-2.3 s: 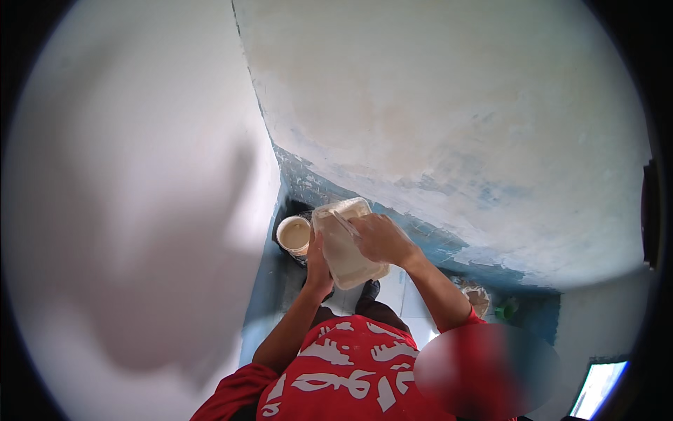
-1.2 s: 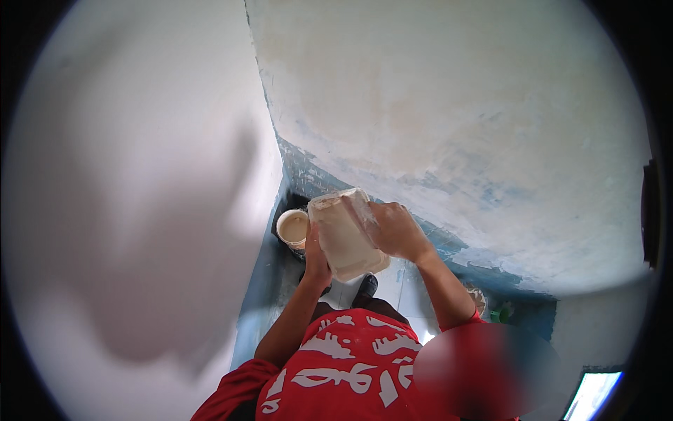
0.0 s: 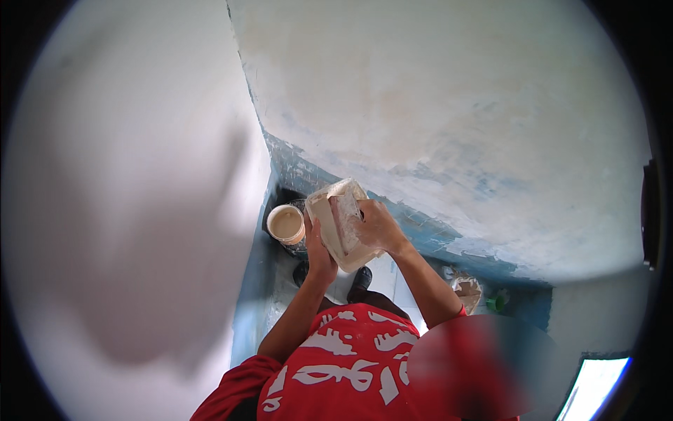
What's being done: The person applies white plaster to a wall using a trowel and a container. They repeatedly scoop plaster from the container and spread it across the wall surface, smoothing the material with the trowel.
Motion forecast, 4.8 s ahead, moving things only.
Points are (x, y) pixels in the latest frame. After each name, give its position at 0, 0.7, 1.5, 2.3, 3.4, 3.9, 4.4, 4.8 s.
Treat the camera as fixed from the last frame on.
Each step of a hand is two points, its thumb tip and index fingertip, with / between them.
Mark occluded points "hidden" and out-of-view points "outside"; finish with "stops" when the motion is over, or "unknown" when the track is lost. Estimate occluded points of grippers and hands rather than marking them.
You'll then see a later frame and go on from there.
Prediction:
white rectangular plaster container: (341, 226) (343, 228) (382, 245) (427, 242) (422, 240) (431, 241) stops
plaster-covered red trowel: (347, 221) (352, 215) (434, 237) (505, 262) (545, 238) (502, 251) (566, 240) (524, 246)
left hand: (315, 219)/(317, 204) (309, 216)/(317, 202) (352, 232)/(364, 223) (413, 229)/(417, 221) (404, 228)/(413, 218) (415, 226)/(422, 217) stops
right hand: (353, 217)/(354, 214) (356, 211)/(350, 210) (447, 242)/(439, 233) (509, 267)/(507, 263) (554, 240)/(549, 238) (511, 252)/(508, 252) (575, 249)/(572, 245) (536, 251)/(534, 249)

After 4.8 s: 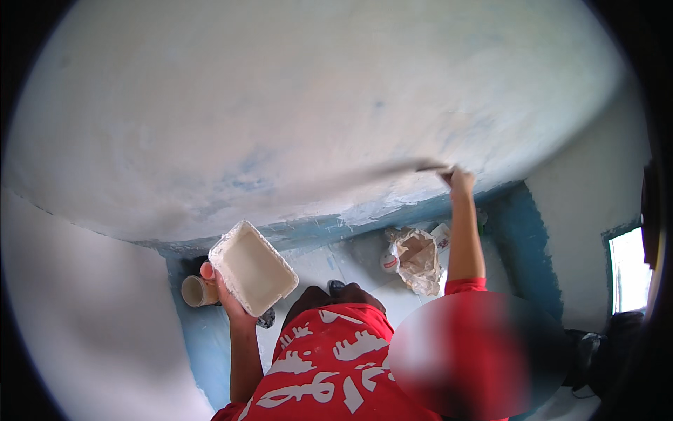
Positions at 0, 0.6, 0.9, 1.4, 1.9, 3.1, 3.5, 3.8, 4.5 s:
white rectangular plaster container: (252, 268) (252, 270) (258, 269) (248, 274) (256, 271) (286, 256) (266, 259) (276, 265) (298, 263)
plaster-covered red trowel: (436, 169) (443, 155) (518, 62) (520, 102) (459, 143) (519, 103) (489, 107) (506, 88) (469, 105)
left hand: (215, 271)/(232, 254) (213, 271)/(231, 254) (220, 268)/(239, 251) (211, 271)/(233, 255) (218, 265)/(239, 251) (242, 254)/(262, 233) (225, 259)/(243, 239) (236, 259)/(257, 240) (257, 255)/(278, 240)
right hand: (456, 165)/(452, 165) (471, 153)/(463, 154) (560, 69)/(554, 71) (509, 118)/(518, 112) (443, 156)/(454, 147) (520, 103)/(516, 107) (492, 124)/(498, 111) (499, 100)/(505, 92) (460, 119)/(465, 109)

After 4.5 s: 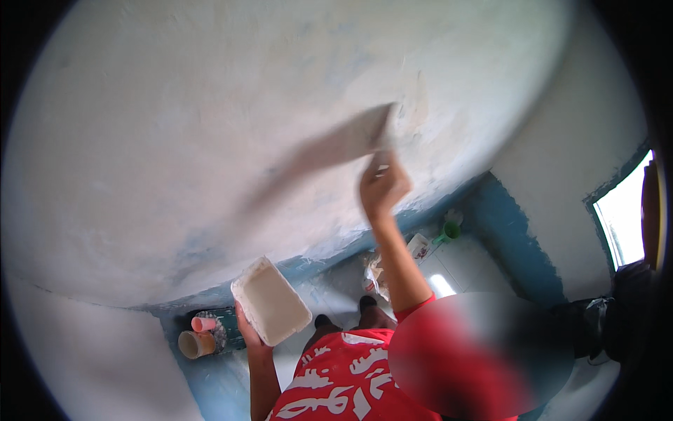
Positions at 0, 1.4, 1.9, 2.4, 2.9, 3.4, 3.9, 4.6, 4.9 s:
white rectangular plaster container: (271, 302) (279, 280) (267, 288) (265, 291) (275, 286) (335, 270) (370, 260) (378, 253) (372, 254)
plaster-covered red trowel: (385, 132) (264, 268) (250, 289) (257, 285) (284, 268) (358, 246) (407, 228) (412, 223) (425, 202)
left hand: (236, 301)/(252, 286) (246, 282)/(249, 264) (235, 291)/(243, 273) (231, 292)/(241, 276) (244, 287)/(255, 271) (299, 272)/(318, 252) (336, 264)/(348, 246) (345, 252)/(358, 238) (339, 258)/(349, 243)
right hand: (377, 149)/(382, 137) (270, 274)/(279, 269) (252, 286)/(255, 283) (257, 281)/(257, 282) (288, 256)/(286, 259) (366, 235)/(360, 240) (419, 221)/(410, 221) (427, 216)/(419, 215) (441, 198)/(434, 195)

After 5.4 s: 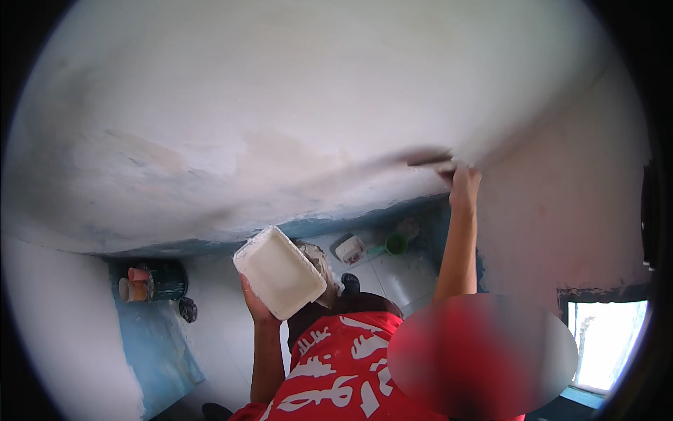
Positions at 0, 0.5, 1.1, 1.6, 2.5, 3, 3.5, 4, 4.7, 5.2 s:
plaster-covered red trowel: (437, 165) (466, 186) (499, 139) (470, 164) (427, 183) (436, 148) (487, 165) (428, 163) (475, 162) (481, 166)
right hand: (457, 159)/(447, 160) (475, 187)/(469, 182) (516, 136)/(508, 134) (485, 164)/(476, 163) (426, 194)/(430, 191) (419, 165)/(440, 144) (480, 174)/(482, 172) (414, 185)/(427, 169) (479, 175)/(476, 173) (485, 178)/(480, 175)

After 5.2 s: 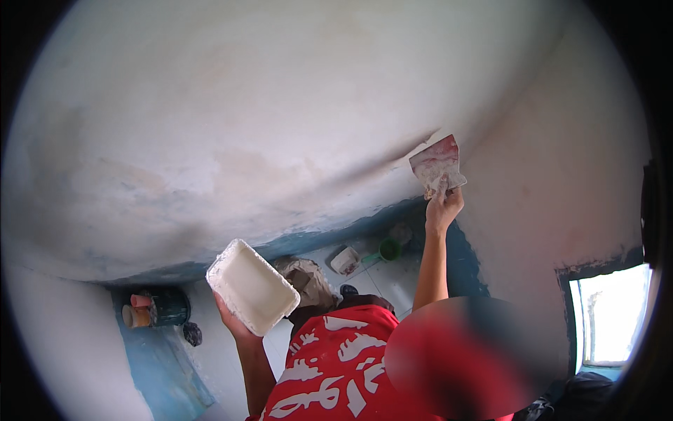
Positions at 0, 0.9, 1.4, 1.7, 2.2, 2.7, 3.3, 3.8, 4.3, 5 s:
plaster-covered red trowel: (437, 164) (429, 157) (434, 155) (441, 153) (386, 164) (390, 145) (441, 148) (405, 183) (346, 168) (327, 168)
right hand: (443, 176)/(439, 174) (437, 168)/(435, 167) (443, 167)/(441, 166) (442, 159)/(443, 164) (392, 184)/(392, 178) (373, 160)/(388, 144) (436, 160)/(445, 154) (403, 199)/(408, 187) (333, 191)/(342, 179) (327, 195)/(331, 178)

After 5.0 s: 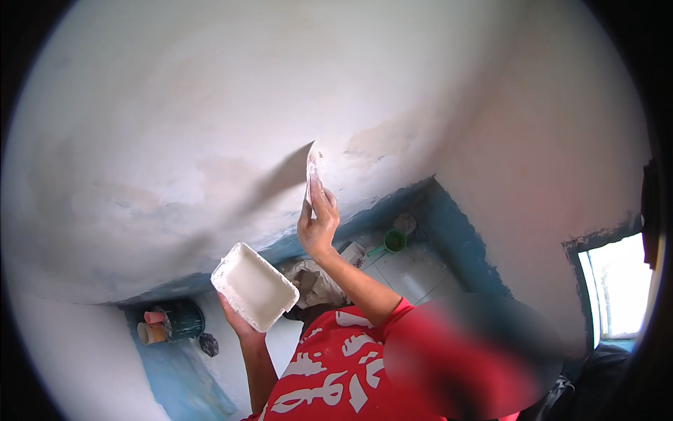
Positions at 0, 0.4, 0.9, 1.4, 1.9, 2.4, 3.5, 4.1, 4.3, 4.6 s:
white rectangular plaster container: (254, 287) (255, 288) (255, 286) (251, 289) (258, 287) (266, 277) stops
plaster-covered red trowel: (314, 168) (415, 164) (352, 186) (369, 165) (416, 141) (324, 198) (269, 274) (269, 269) (266, 276) (259, 280)
left hand: (218, 293)/(233, 273) (220, 293)/(234, 273) (219, 292)/(233, 272) (217, 294)/(230, 273) (222, 293)/(237, 273) (226, 287)/(246, 265) (234, 285)/(244, 262) stops
right hand: (317, 195)/(319, 178) (408, 169)/(412, 168) (360, 208)/(359, 191) (364, 183)/(369, 178) (403, 160)/(409, 154) (334, 213)/(335, 204) (273, 269)/(277, 262) (277, 271)/(277, 261) (273, 276)/(270, 265) (267, 280)/(264, 269)

